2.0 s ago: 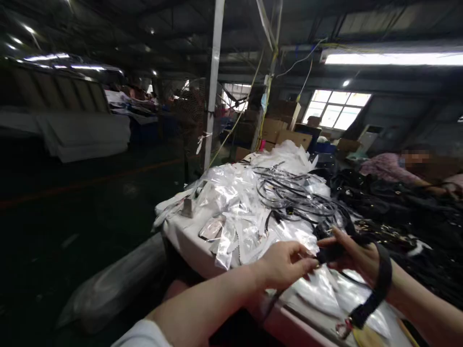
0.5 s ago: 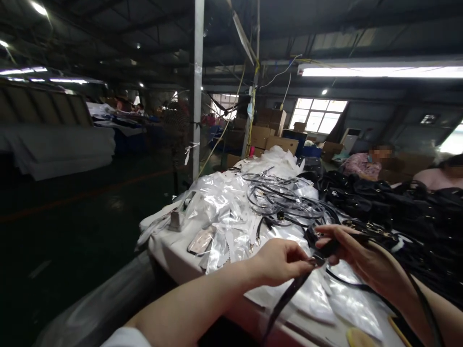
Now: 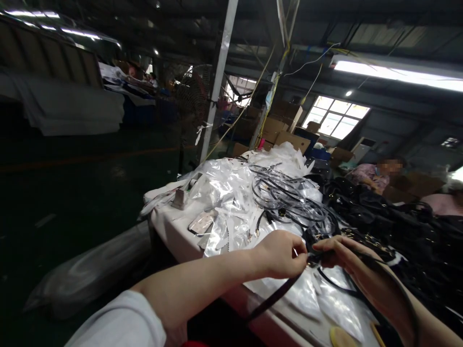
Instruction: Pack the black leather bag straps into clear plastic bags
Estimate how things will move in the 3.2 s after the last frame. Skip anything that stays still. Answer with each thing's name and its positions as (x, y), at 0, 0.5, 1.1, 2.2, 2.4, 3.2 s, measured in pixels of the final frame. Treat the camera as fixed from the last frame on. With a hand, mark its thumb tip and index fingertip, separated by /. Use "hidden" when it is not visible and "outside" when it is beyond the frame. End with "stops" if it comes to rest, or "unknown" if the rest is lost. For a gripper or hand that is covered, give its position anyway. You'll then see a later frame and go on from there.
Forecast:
black leather strap with gold clasps: (324, 254) (338, 225) (339, 234) (346, 233) (345, 225) (373, 205)
long clear plastic bag: (292, 281) (322, 236) (320, 243) (292, 267) (294, 266) (308, 254)
left hand: (306, 260)/(307, 262) (317, 213)/(320, 219) (321, 228)/(323, 235) (327, 224)/(323, 231) (341, 221)/(333, 228) (351, 198)/(344, 209)
right hand: (330, 242)/(317, 247) (347, 203)/(314, 206) (340, 205)/(316, 213) (355, 211)/(349, 222) (340, 210)/(340, 224) (395, 170)/(353, 177)

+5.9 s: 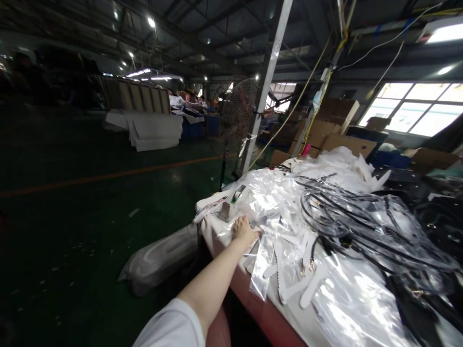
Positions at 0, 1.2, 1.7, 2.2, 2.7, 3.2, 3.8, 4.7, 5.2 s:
left hand: (259, 233)/(247, 219) (255, 228)/(245, 222) (256, 228)/(247, 223) (257, 241)/(252, 232) (317, 293)/(314, 281) (327, 275)/(328, 267) (300, 296)/(306, 295) (348, 343)/(383, 319) unknown

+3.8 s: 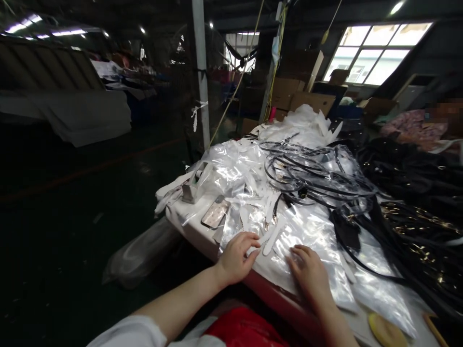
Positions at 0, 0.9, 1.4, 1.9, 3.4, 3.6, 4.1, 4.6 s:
long clear plastic bag: hidden (300, 281) (298, 293) (295, 307) (322, 346) outside (316, 337) (308, 337)
left hand: (257, 250)/(261, 248) (289, 274)/(313, 250) unknown
right hand: (289, 255)/(289, 251) (314, 288)/(311, 295) unknown

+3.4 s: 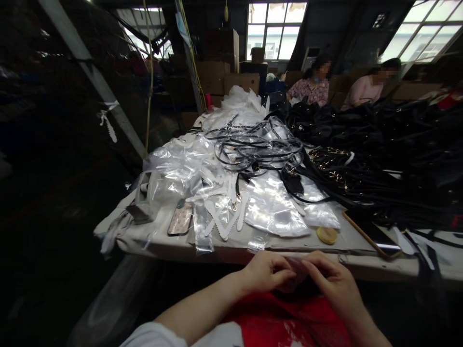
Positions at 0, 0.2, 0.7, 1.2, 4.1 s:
long clear plastic bag: (291, 270) (290, 272) (286, 267) (282, 270) (185, 229)
left hand: (299, 281)/(297, 280) (302, 282)/(297, 287) (291, 282)/(290, 285) (289, 287)/(285, 284) (170, 224)/(176, 224)
right hand: (302, 263)/(300, 268) (291, 268)/(297, 283) (288, 263)/(296, 276) (282, 268)/(293, 280) unknown

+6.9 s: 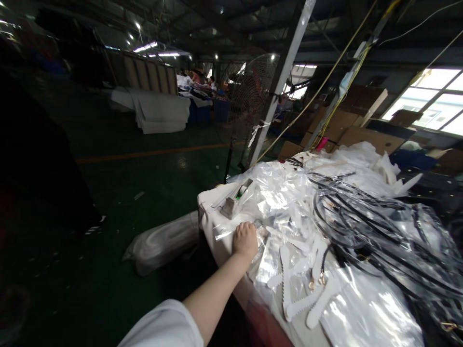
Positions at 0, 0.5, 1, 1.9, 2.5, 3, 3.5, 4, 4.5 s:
long clear plastic bag: (253, 265) (259, 288) outside outside outside outside outside outside outside
left hand: (252, 231)/(252, 230) (254, 229)/(253, 229) outside outside outside outside outside outside outside

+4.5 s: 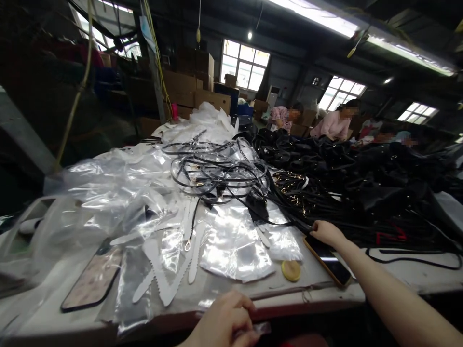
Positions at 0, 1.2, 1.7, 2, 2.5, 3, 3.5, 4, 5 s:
long clear plastic bag: (257, 329) outside (253, 344) (234, 304) outside outside outside outside outside
black leather strap with gold clasps: (297, 225) outside outside (300, 325) (377, 341) outside outside outside outside
left hand: (251, 340)/(248, 345) outside (264, 328)/(256, 340) (246, 280)/(243, 285) outside outside outside outside outside

